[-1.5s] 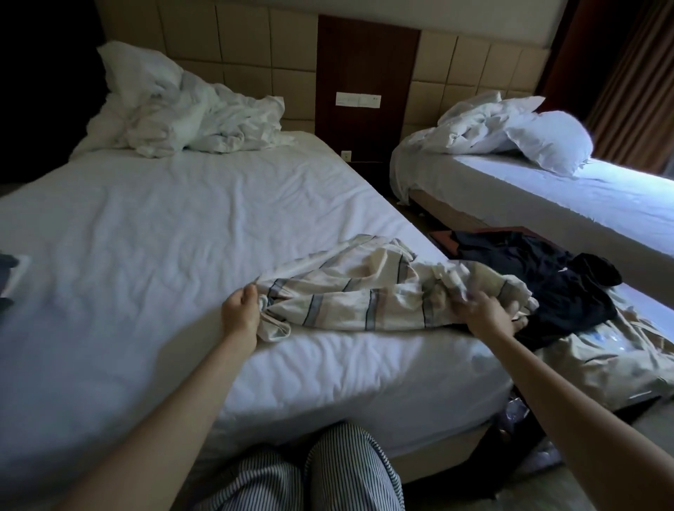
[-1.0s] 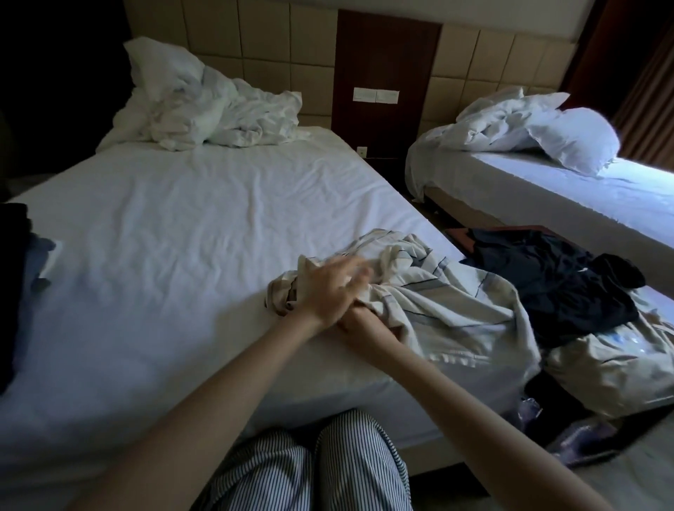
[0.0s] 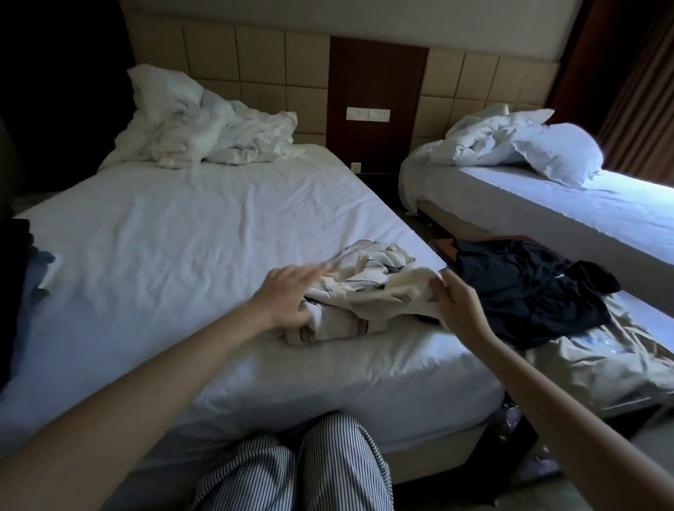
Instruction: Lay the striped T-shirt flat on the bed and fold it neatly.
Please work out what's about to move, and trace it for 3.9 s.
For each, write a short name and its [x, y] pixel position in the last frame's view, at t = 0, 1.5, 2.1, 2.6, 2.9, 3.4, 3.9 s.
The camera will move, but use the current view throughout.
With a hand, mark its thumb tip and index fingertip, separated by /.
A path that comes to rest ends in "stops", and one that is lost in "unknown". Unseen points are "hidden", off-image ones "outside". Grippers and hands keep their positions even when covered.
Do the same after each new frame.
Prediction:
cream striped T-shirt: [366, 290] [275, 139] [240, 195] [244, 244] [240, 199] [235, 214] [246, 277]
left hand: [308, 302]/[322, 261] outside [140, 66]/[127, 69] [154, 163]/[131, 159] [143, 108]/[130, 104] [161, 230]/[159, 225] [142, 338]/[169, 325]
right hand: [431, 281]/[438, 297] [371, 11]/[374, 27] [345, 89]/[358, 90] [331, 165]/[345, 159] [314, 110]/[328, 95] [315, 230]/[322, 218] [344, 314]/[326, 307]

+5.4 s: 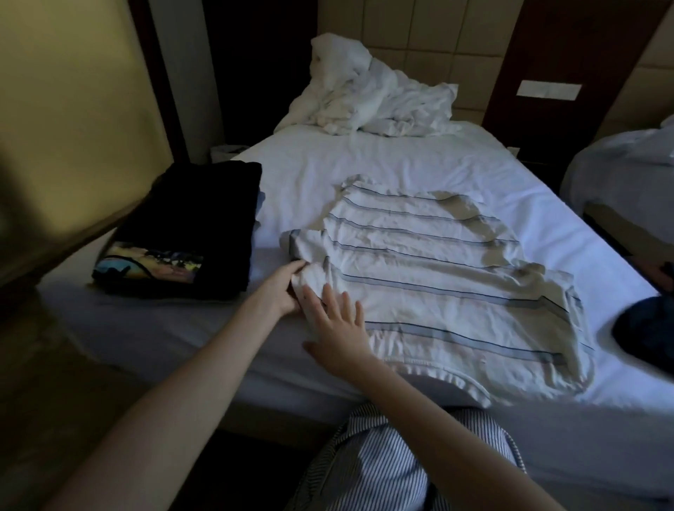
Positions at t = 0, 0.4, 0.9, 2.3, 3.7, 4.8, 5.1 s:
cream striped T-shirt: [434, 287] [428, 283] [439, 285] [439, 272] [431, 279] [441, 257] [435, 261]
left hand: [307, 262]/[318, 268] [299, 236]/[310, 241] [365, 276]/[372, 266] [382, 248]/[389, 240] [543, 297]/[522, 312] [593, 280]/[603, 266] [584, 296]/[589, 277]
right hand: [306, 338]/[305, 285] [313, 377]/[316, 338] [313, 405]/[312, 344] [415, 304]/[415, 290] [556, 346]/[554, 336] [660, 326]/[673, 327] [656, 340]/[670, 342]

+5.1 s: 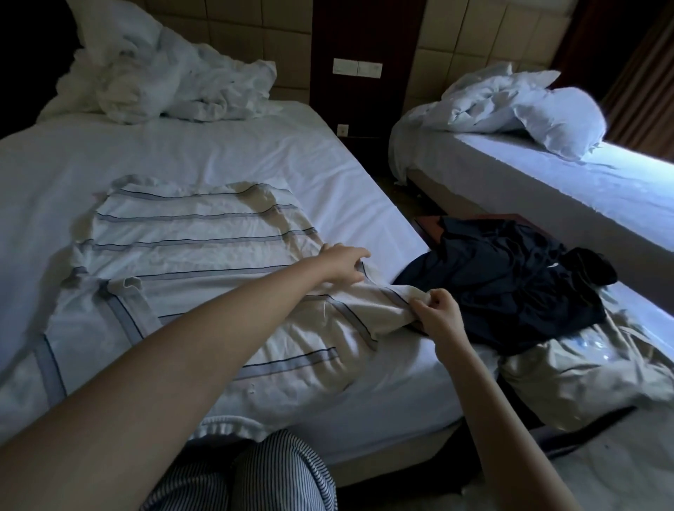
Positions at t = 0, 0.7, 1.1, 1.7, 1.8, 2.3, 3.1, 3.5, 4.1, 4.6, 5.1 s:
cream striped T-shirt: [205, 274] [199, 305] [190, 300] [185, 296] [186, 296] [187, 302] [185, 300] [181, 298] [181, 301] [172, 305] [178, 307]
left hand: [362, 272]/[367, 251] [206, 274]/[229, 276] [295, 279]/[287, 297] [259, 308]/[264, 261] [256, 307]/[261, 269] [271, 337]/[273, 315] [287, 315]/[291, 291] [254, 271]/[247, 283] [262, 309]/[233, 279] [254, 309]/[249, 271] [232, 367]/[243, 333]
right hand: [412, 302]/[419, 302] [283, 338]/[279, 305] [332, 364]/[330, 325] [347, 366]/[322, 330] [350, 371]/[319, 330] [336, 369]/[322, 330] [290, 367]/[291, 341] [290, 369]/[279, 338] [290, 371]/[279, 344] [289, 370]/[272, 344] [284, 418]/[274, 363]

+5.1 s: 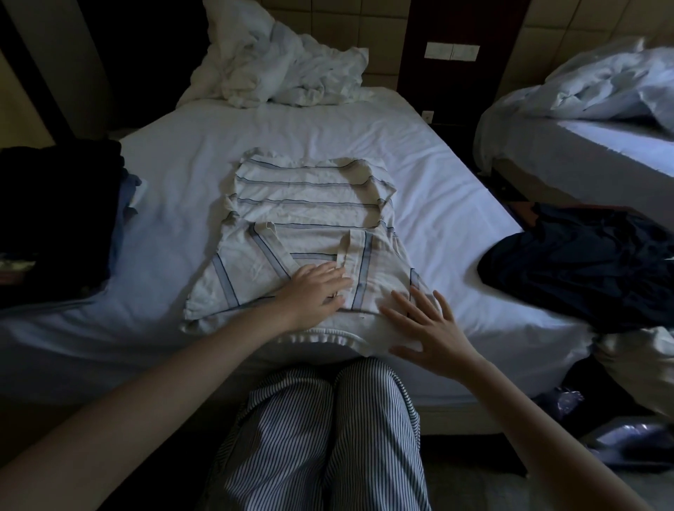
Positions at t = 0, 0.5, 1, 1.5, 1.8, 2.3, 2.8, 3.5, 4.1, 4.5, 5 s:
cream striped T-shirt: [311, 244] [307, 253] [303, 241] [302, 273] [308, 254] [310, 252] [310, 259] [308, 256] [305, 251] [309, 258] [304, 236]
left hand: [347, 296]/[353, 275] [219, 363]/[246, 305] [225, 269]/[230, 284] [214, 272]/[218, 283] [228, 181]/[225, 194] [252, 189]/[240, 197] [233, 180]/[229, 177] [219, 177]/[220, 183] [203, 153]/[215, 166] [226, 177]/[219, 178] [199, 236]/[199, 237]
right hand: [386, 343]/[379, 300] [388, 347]/[374, 305] [405, 284]/[398, 292] [397, 253]/[388, 267] [384, 177]/[387, 197] [356, 182]/[371, 196] [384, 181]/[383, 187] [378, 179]/[379, 186] [386, 179]/[383, 184] [388, 187]/[386, 186] [406, 224]/[414, 223]

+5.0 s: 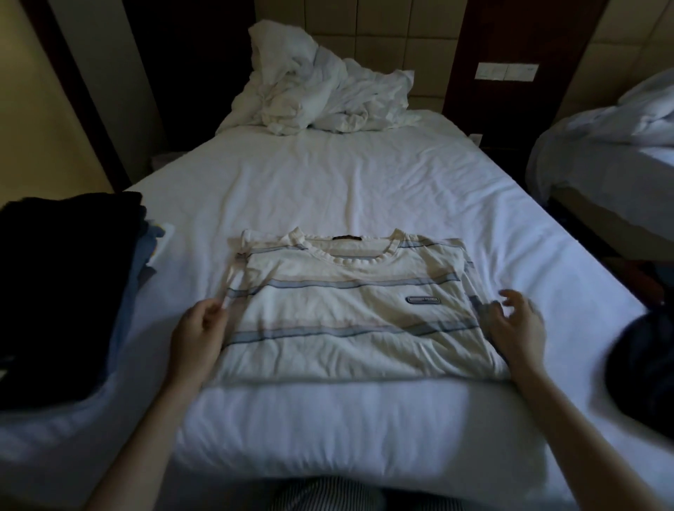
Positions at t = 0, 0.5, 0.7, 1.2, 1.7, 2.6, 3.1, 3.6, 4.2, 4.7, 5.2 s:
cream striped T-shirt: [353, 311] [353, 324] [349, 331] [351, 335] [427, 335] [444, 329] [438, 333] stops
left hand: [223, 308]/[223, 306] [189, 351]/[182, 360] [212, 357]/[211, 357] [202, 368]/[206, 362] [443, 291]/[421, 295] [461, 358]/[447, 337] [449, 284]/[446, 291] [487, 232]/[486, 217] [429, 281]/[427, 260] [439, 324]/[434, 296] [397, 318]/[391, 292]
right hand: [491, 303]/[496, 296] [530, 367]/[529, 378] [486, 362]/[506, 389] [506, 385]/[531, 419] [514, 394]/[503, 364] [476, 394]/[473, 361] [477, 396]/[472, 362] [478, 395]/[476, 357] [476, 393]/[472, 360] [476, 392]/[471, 361] [476, 396]/[470, 367]

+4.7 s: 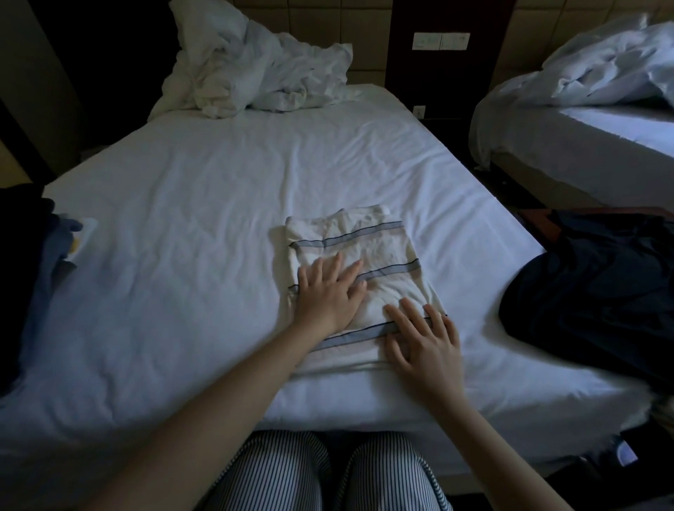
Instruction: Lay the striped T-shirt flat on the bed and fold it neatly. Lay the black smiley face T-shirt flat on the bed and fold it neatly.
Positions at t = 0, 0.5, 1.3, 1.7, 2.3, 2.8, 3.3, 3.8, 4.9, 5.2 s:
cream striped T-shirt: [360, 290] [359, 290] [353, 293] [293, 300] outside outside outside outside hidden hidden
left hand: [362, 282]/[358, 258] [324, 282]/[320, 260] [328, 273]/[319, 264] [247, 256]/[249, 231] outside outside outside outside [488, 304]/[474, 286] [492, 321]/[483, 293]
right hand: [390, 336]/[389, 311] [391, 339]/[389, 316] [377, 269]/[388, 270] [322, 256]/[311, 256] outside outside outside outside [538, 326]/[554, 296] [556, 346]/[554, 321]

